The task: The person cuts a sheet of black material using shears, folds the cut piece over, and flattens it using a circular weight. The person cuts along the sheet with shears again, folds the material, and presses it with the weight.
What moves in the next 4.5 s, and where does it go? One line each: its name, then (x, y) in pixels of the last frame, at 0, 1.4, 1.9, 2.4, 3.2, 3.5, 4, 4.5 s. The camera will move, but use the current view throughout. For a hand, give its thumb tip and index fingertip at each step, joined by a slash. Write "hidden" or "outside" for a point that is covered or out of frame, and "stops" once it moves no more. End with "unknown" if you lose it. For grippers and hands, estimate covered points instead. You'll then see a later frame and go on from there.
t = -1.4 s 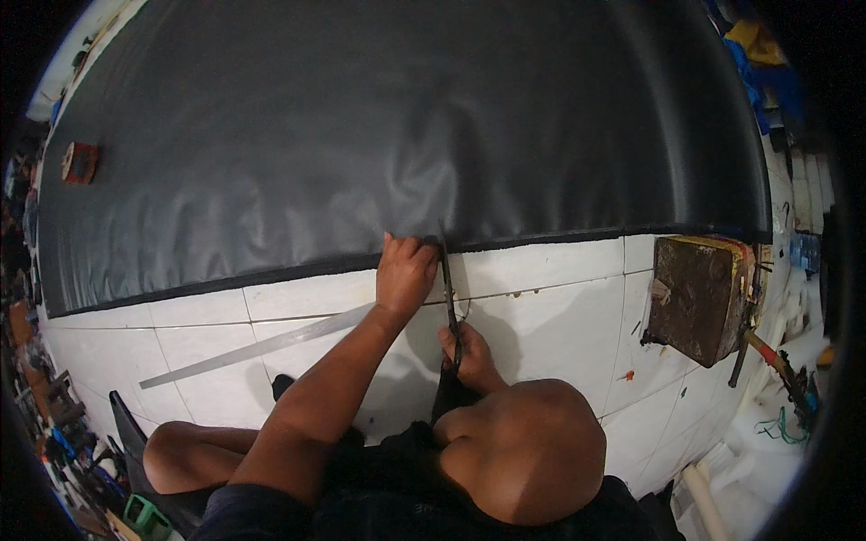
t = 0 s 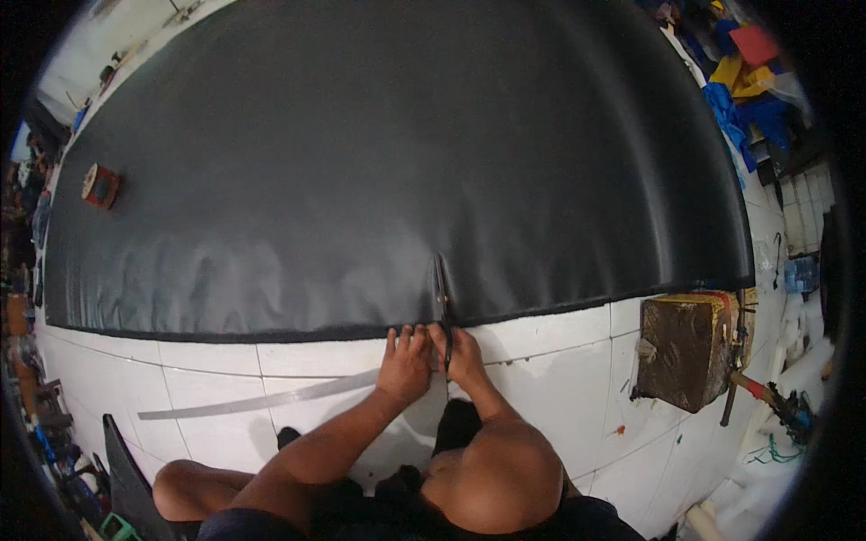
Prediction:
large black-handled shears: (444, 311) (441, 230) (435, 189) (427, 119) (422, 92) (429, 93) (426, 76) (416, 48)
left hand: (430, 361)/(430, 330) (447, 376)/(448, 332) (446, 373)/(450, 334) (447, 375)/(450, 335) (434, 147)/(409, 119) (437, 158)/(411, 132) (433, 177)/(408, 149) (434, 186)/(408, 156)
right hand: (436, 329)/(442, 347) (430, 241)/(437, 267) (425, 195)/(433, 223) (417, 115)/(425, 143) (417, 87)/(423, 109) (419, 95)/(426, 118) (415, 82)/(423, 102) (408, 48)/(415, 71)

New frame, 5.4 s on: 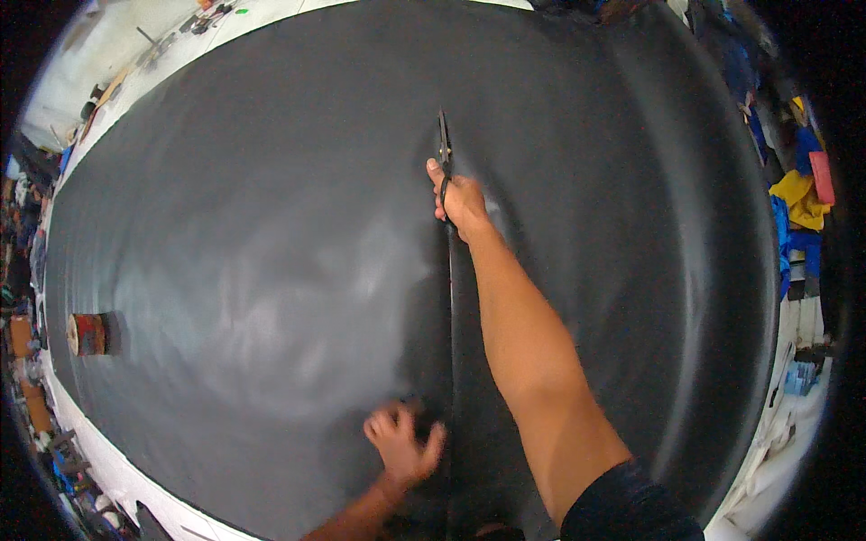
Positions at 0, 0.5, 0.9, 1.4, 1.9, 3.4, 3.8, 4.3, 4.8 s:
large black-handled shears: (445, 162) (430, 133) (416, 48) (413, 2) (437, 40) outside outside outside outside
black leather-like sheet on a roll: (582, 264) (582, 264) (582, 264) (582, 264) (582, 264) (582, 264) (582, 264) (616, 389) (712, 413)
left hand: (433, 411)/(408, 391) (405, 206)/(379, 182) (406, 223)/(381, 199) (415, 240)/(387, 214) (407, 239)/(380, 212) outside outside outside outside
right hand: (424, 163)/(435, 192) (426, 163)/(433, 199) (411, 76)/(417, 106) (409, 16)/(414, 38) (448, 86)/(450, 100) outside outside (486, 528)/(501, 512) outside

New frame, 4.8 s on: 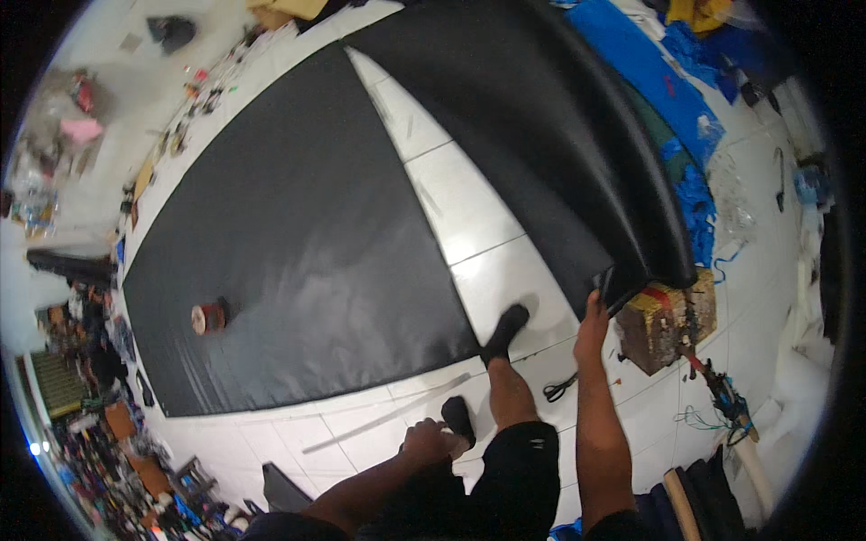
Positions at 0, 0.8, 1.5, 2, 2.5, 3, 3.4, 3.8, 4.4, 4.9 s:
black leather-like sheet on a roll: (521, 142) (476, 37) (322, 76) (241, 219) (159, 242) (147, 292) (178, 294) (211, 289) (227, 254) (241, 256)
left hand: (455, 444)/(443, 429) (444, 184)/(433, 166) (233, 60)/(242, 63) (157, 187)/(165, 180) (126, 232)/(132, 231) (113, 271)/(117, 271) (124, 283)/(132, 279) (163, 239)/(170, 227) (204, 216)/(205, 210) (213, 251)/(222, 252)
right hand: (595, 292)/(588, 293) (453, 291)/(491, 246) (312, 373)/(322, 357) (198, 378)/(204, 370) (156, 388)/(160, 384) (157, 403)/(162, 401) (170, 401)/(175, 398) (218, 392)/(222, 389) (249, 376)/(254, 373) (202, 321)/(210, 325)

